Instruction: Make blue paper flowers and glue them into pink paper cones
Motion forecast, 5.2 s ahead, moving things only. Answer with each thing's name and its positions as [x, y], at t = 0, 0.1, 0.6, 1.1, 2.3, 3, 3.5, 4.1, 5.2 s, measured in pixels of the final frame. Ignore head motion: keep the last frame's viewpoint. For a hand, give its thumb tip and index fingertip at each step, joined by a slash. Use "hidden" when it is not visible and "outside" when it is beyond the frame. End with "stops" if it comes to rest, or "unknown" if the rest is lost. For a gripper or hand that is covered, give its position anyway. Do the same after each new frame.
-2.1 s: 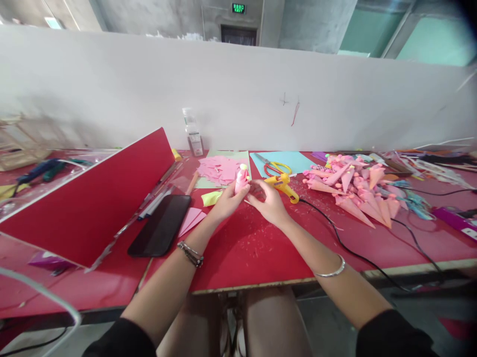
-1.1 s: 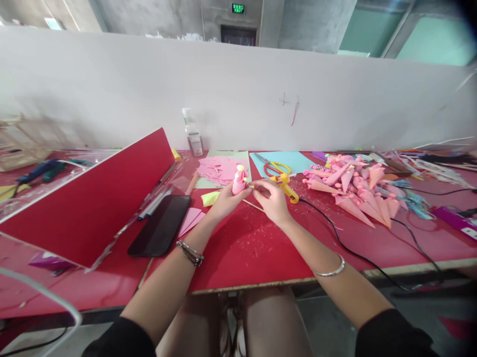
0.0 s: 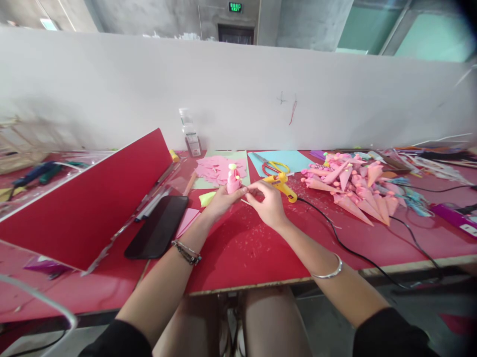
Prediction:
right hand: [248, 193]/[246, 194] [249, 193]/[246, 193] [255, 186]/[254, 186] [253, 187]/[250, 186] [252, 189]/[246, 186] stops

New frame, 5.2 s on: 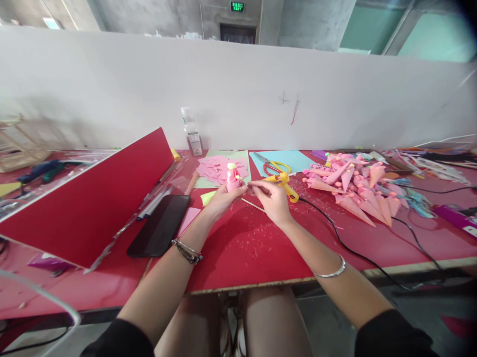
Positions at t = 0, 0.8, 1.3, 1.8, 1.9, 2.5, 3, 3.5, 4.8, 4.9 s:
right hand: [254, 188]/[247, 184] [252, 189]/[249, 191] [256, 188]/[250, 182] [257, 185]/[253, 185] [258, 184]/[253, 191] [255, 187]/[252, 190] [255, 186]/[252, 189] [258, 184]/[254, 188] [258, 184]/[258, 179] [258, 184]/[258, 181]

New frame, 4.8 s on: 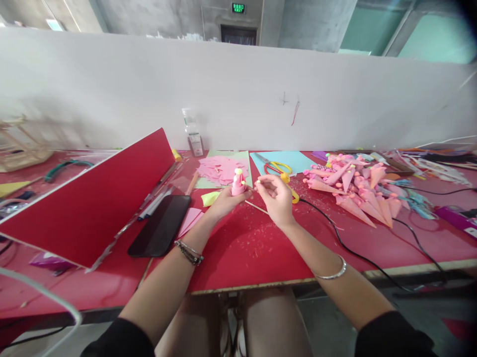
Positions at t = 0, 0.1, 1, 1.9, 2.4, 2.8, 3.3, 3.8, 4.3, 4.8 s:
pink paper cone with clay decorations: [238, 184] [238, 185] [245, 192] [243, 190] [237, 184] [234, 185] stops
left hand: [253, 193]/[251, 193] [252, 193]/[250, 194] [254, 200]/[252, 205] [252, 198]/[251, 204] [252, 190]/[251, 196] [250, 188]/[246, 195] [251, 189]/[248, 195] [249, 186]/[246, 194] stops
right hand: [259, 185]/[258, 180] [259, 185]/[258, 182] [250, 192]/[245, 190] [250, 193]/[246, 192] [257, 188]/[253, 179] [250, 193]/[246, 189] [251, 192]/[248, 191] [253, 189]/[251, 191] [256, 187]/[250, 186] [256, 188]/[250, 186]

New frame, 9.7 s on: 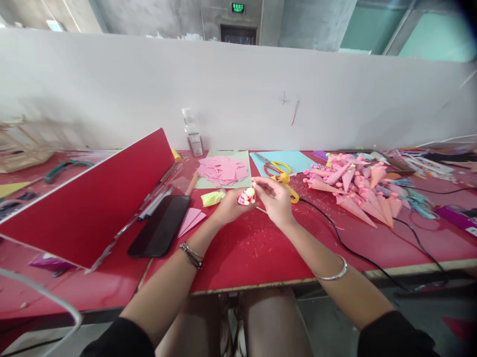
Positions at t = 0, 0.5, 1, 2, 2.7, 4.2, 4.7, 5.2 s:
pink paper cone with clay decorations: [245, 197] [246, 198] [241, 194] [243, 192] [233, 185] [238, 185] [243, 191] [244, 191]
left hand: [257, 203]/[256, 201] [246, 197]/[248, 196] [241, 194]/[238, 192] [241, 195]/[240, 189] [249, 186]/[247, 192] [250, 189]/[248, 195] [249, 195]/[243, 193] [247, 197]/[243, 191]
right hand: [255, 186]/[252, 181] [254, 187]/[251, 185] [252, 191]/[249, 191] [253, 189]/[247, 186] [247, 196]/[244, 188] [256, 186]/[252, 184] [260, 183]/[254, 180] [260, 183]/[252, 179]

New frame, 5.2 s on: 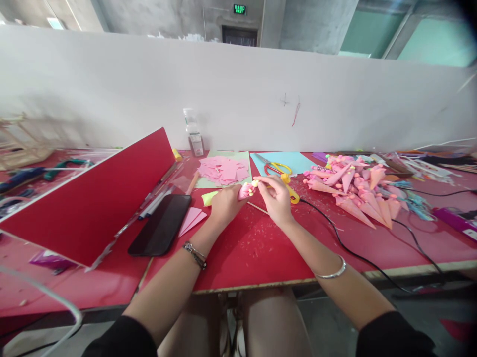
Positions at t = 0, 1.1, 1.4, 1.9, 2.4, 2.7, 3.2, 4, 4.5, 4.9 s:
pink paper cone with clay decorations: [245, 191] [245, 190] [244, 190] [245, 192] [246, 191] [245, 189] [234, 175] [241, 173] [242, 171] [299, 135]
left hand: [248, 197]/[243, 191] [250, 196]/[243, 197] [250, 196]/[243, 198] [245, 197]/[240, 192] [247, 196]/[242, 194] [254, 199]/[249, 199] [246, 183]/[243, 193] [247, 186]/[252, 186] [239, 182]/[260, 187] [254, 197]/[262, 197]
right hand: [261, 184]/[254, 179] [260, 186]/[252, 174] [261, 186]/[252, 172] [260, 184]/[254, 180] [260, 184]/[253, 178] [259, 183]/[252, 176] [246, 195]/[244, 200] [243, 197]/[243, 204] [246, 196]/[246, 203] [292, 164]/[287, 171]

